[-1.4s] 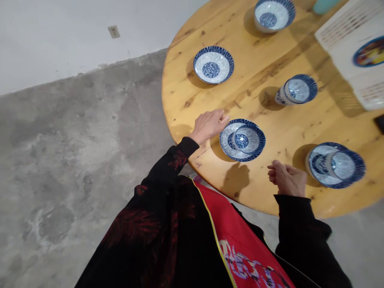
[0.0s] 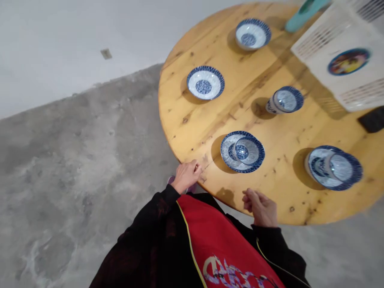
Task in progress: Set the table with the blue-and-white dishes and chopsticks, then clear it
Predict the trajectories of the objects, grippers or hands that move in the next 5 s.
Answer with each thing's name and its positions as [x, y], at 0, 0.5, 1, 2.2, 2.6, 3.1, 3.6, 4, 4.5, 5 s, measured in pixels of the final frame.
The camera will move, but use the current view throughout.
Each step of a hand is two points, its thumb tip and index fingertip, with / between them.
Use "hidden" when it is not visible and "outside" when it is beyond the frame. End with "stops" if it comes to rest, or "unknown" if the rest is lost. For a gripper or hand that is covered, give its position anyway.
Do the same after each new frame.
blue-and-white bowl: [287, 99] [287, 99] [287, 99] [287, 99] [287, 99] [287, 99] [279, 97] [285, 94] [243, 73] [207, 84]
left hand: [199, 167]/[200, 170] [203, 185]/[204, 192] [202, 195]/[202, 200] [171, 115]/[168, 122] [202, 85]/[197, 93] [257, 66]/[249, 72] [282, 79]/[270, 83] [286, 75]/[277, 79] [238, 56]/[231, 59] [206, 69]/[202, 75]
right hand: [247, 187]/[244, 194] [231, 194]/[228, 201] [217, 198]/[216, 206] [174, 137]/[172, 145] [239, 107]/[232, 114] [279, 110]/[273, 111] [287, 102]/[276, 111] [292, 100]/[287, 102] [246, 73]/[242, 81] unknown

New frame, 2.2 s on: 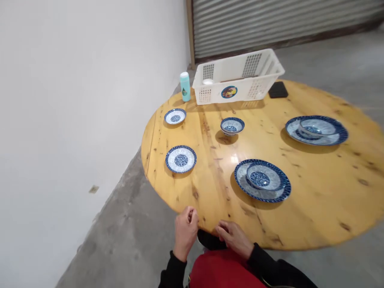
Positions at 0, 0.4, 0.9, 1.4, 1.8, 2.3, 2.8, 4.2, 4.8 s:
blue-and-white bowl: [232, 126] [232, 126] [232, 126] [234, 126] [235, 124] [204, 140] [189, 158] stops
left hand: [195, 211]/[198, 218] [192, 169]/[194, 175] [205, 130]/[205, 135] [223, 121]/[219, 126] [222, 119]/[221, 122] [191, 135]/[189, 139] [179, 152]/[180, 156] unknown
right hand: [215, 225]/[221, 235] [228, 159]/[230, 166] [247, 135]/[245, 138] [242, 126]/[244, 133] [244, 124]/[244, 128] [207, 140]/[211, 147] unknown

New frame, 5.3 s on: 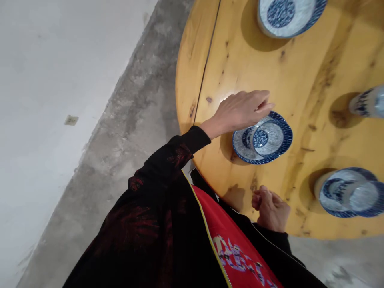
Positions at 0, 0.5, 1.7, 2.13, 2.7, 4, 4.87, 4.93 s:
blue-and-white bowl: [371, 102] [371, 102] [371, 102] [371, 102] [371, 102] [371, 102] [363, 96] [359, 98]
left hand: [268, 105]/[259, 112] [202, 152]/[201, 158] [204, 205]/[203, 207] [138, 153]/[142, 156] [145, 111]/[146, 118] outside outside outside
right hand: [260, 184]/[255, 193] [236, 193]/[233, 202] [217, 212]/[212, 213] [163, 164]/[165, 172] [151, 126]/[153, 138] outside/[217, 22] [370, 78]/[364, 77] [370, 78]/[364, 77]

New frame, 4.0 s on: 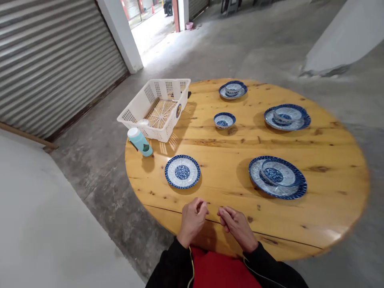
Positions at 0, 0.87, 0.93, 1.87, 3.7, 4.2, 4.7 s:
blue-and-white bowl: [224, 121] [226, 121] [226, 122] [231, 170] [197, 169] stops
left hand: [205, 204]/[208, 212] [191, 184]/[194, 191] [193, 180]/[197, 187] [211, 167]/[212, 171] unknown
right hand: [218, 208]/[219, 218] [225, 126]/[224, 128] [224, 125]/[223, 127] unknown

